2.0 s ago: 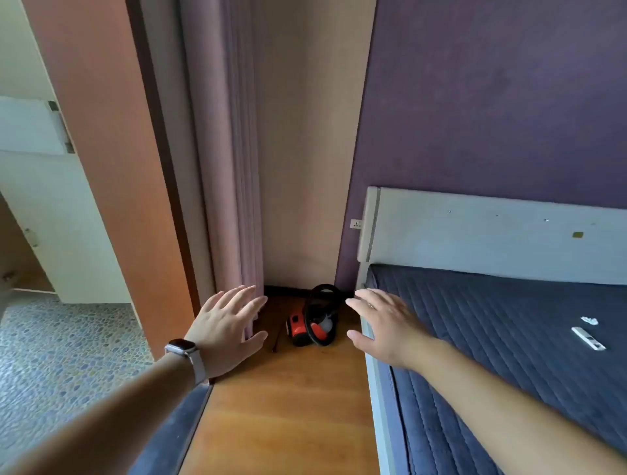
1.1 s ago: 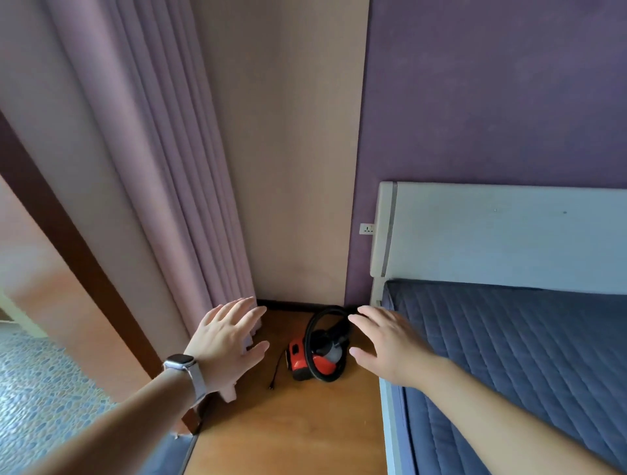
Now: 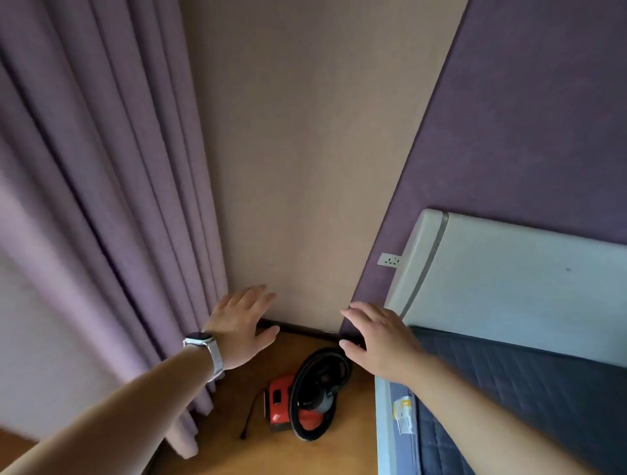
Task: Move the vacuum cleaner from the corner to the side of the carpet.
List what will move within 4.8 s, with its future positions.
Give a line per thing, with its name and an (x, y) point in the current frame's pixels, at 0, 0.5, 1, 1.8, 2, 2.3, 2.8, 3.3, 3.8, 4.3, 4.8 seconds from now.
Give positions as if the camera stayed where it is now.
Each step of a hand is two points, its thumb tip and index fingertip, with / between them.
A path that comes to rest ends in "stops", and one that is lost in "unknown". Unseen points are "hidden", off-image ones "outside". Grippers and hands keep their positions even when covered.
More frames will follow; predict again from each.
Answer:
red and black vacuum cleaner: (299, 401) (299, 401) (299, 401) (297, 398) (298, 398) (300, 391) (298, 397) (295, 400) (295, 403) (281, 368) (266, 358)
left hand: (277, 326)/(273, 295) (278, 330)/(270, 309) (294, 372)/(288, 364) (299, 396)/(295, 388) (306, 391)/(301, 385) (322, 374)/(317, 372) (316, 389)/(310, 381) (317, 384)/(305, 388) (315, 374)/(302, 381) (305, 334)/(289, 335) (293, 313)/(275, 312)
right hand: (341, 339)/(342, 309) (326, 341)/(326, 331) (318, 365)/(318, 360) (294, 411)/(299, 405) (297, 408)/(303, 403) (315, 394)/(319, 392) (329, 382)/(331, 377) (329, 384)/(330, 380) (327, 364)/(328, 361) (323, 330)/(325, 327) (311, 305)/(315, 297)

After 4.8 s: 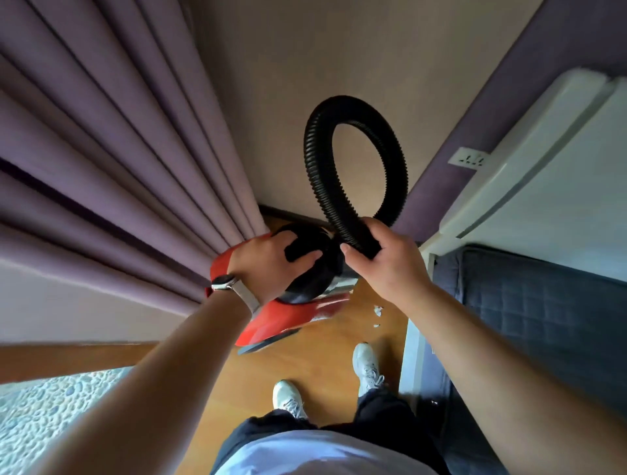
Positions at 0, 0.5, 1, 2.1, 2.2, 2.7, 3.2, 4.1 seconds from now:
red and black vacuum cleaner: (287, 284) (280, 318) outside hidden hidden hidden hidden hidden
left hand: (317, 250)/(294, 241) (296, 258)/(262, 245) (198, 435)/(161, 452) unknown
right hand: (344, 245)/(351, 229) (339, 253)/(329, 227) (241, 403)/(215, 360) unknown

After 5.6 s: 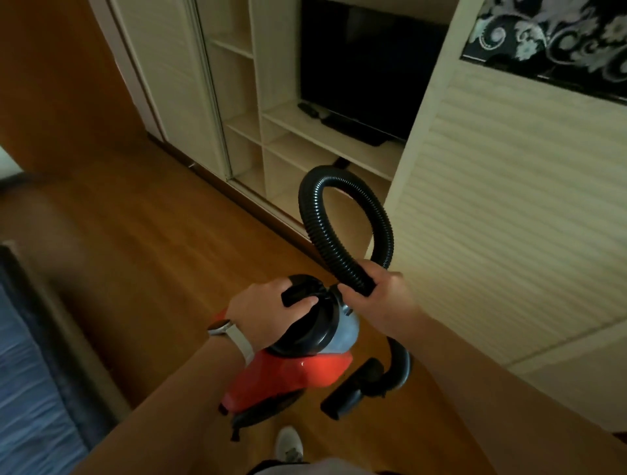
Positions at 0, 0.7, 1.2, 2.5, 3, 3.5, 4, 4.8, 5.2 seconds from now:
red and black vacuum cleaner: (291, 345) (221, 223) (190, 153) (13, 117) outside outside outside outside outside
black power plug with cord: (235, 435) (202, 282) (185, 204) hidden hidden hidden hidden hidden hidden
left hand: (314, 295)/(294, 294) (229, 186)/(211, 196) (186, 128)/(172, 136) (3, 97)/outside outside outside outside outside outside
right hand: (342, 288)/(343, 272) (247, 172)/(250, 171) (200, 115)/(196, 108) (9, 84)/(11, 84) outside outside outside outside outside

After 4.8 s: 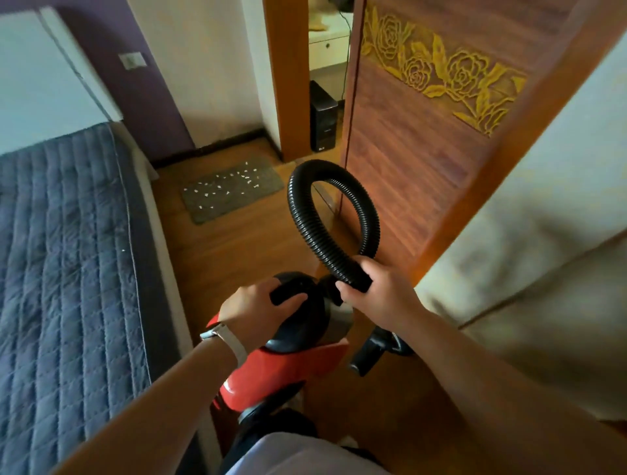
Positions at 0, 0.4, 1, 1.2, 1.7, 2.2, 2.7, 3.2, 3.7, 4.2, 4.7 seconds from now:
red and black vacuum cleaner: (286, 340) (259, 243) (232, 165) (232, 144) (211, 117) (178, 133) (186, 166) (200, 185) (212, 203) (219, 210) (217, 206)
left hand: (302, 292)/(285, 291) (275, 212)/(264, 217) (241, 138)/(233, 146) (239, 121)/(230, 130) (211, 101)/(201, 112) (190, 126)/(183, 132) (197, 160)/(192, 169) (210, 183)/(205, 189) (221, 197)/(217, 202) (226, 207)/(225, 210) (218, 210)/(216, 211)
right hand: (339, 284)/(348, 273) (297, 198)/(300, 191) (264, 130)/(265, 126) (261, 112)/(260, 109) (231, 90)/(230, 91) (204, 109)/(204, 107) (212, 145)/(213, 146) (220, 169)/(224, 169) (229, 189)/(233, 188) (235, 197)/(240, 194) (228, 202)/(226, 194)

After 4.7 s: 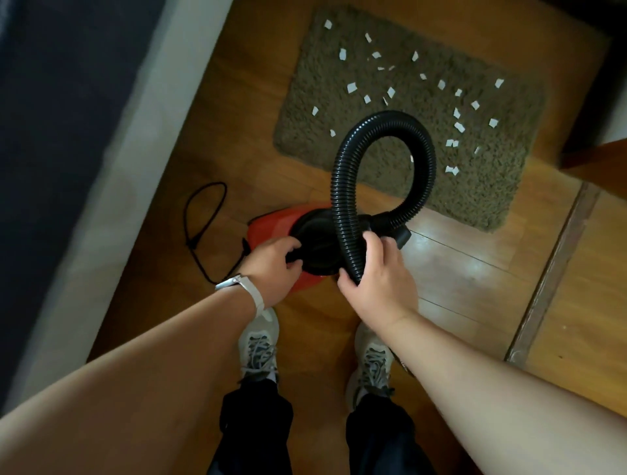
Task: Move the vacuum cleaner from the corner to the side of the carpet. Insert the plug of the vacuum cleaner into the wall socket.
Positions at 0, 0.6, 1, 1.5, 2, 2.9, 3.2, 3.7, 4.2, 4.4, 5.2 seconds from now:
red and black vacuum cleaner: (309, 243) (291, 260) (288, 255) (289, 249) (286, 249) (291, 265) (297, 255) (299, 237) (300, 239) (305, 239) (307, 246)
black power plug with cord: (194, 241) (194, 241) (194, 241) (194, 241) (194, 242) (220, 227) (231, 221) (221, 240) (227, 231) (220, 236) (215, 241)
left hand: (301, 258)/(299, 240) (234, 283)/(236, 274) (217, 277)/(219, 275) (227, 258)/(222, 247) (240, 240)/(238, 238) (166, 200)/(176, 197) (202, 249)/(208, 255) (164, 268)/(164, 277) (238, 241)/(233, 241) (237, 253)/(226, 256) (218, 208)/(203, 219)
right hand: (341, 272)/(363, 236) (290, 267)/(271, 244) (297, 256)/(297, 238) (292, 257)/(303, 252) (288, 253)/(304, 250) (302, 268)/(321, 264) (306, 256)/(323, 257) (311, 239)/(324, 237) (315, 241)/(327, 238) (321, 242)/(332, 240) (317, 250)/(330, 251)

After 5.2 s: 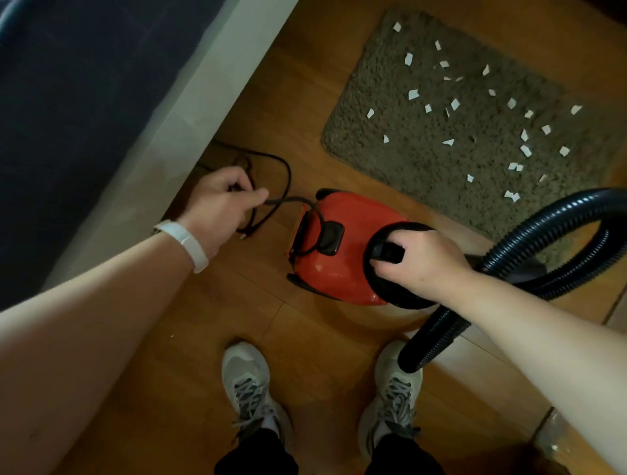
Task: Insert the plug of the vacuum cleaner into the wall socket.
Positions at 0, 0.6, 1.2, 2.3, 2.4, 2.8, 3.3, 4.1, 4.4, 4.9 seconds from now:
left hand: (267, 190)/(250, 199) (236, 212)/(232, 188) (271, 226)/(278, 235) unknown
right hand: (371, 257)/(383, 261) (346, 251)/(366, 257) (295, 150)/(272, 193) unknown

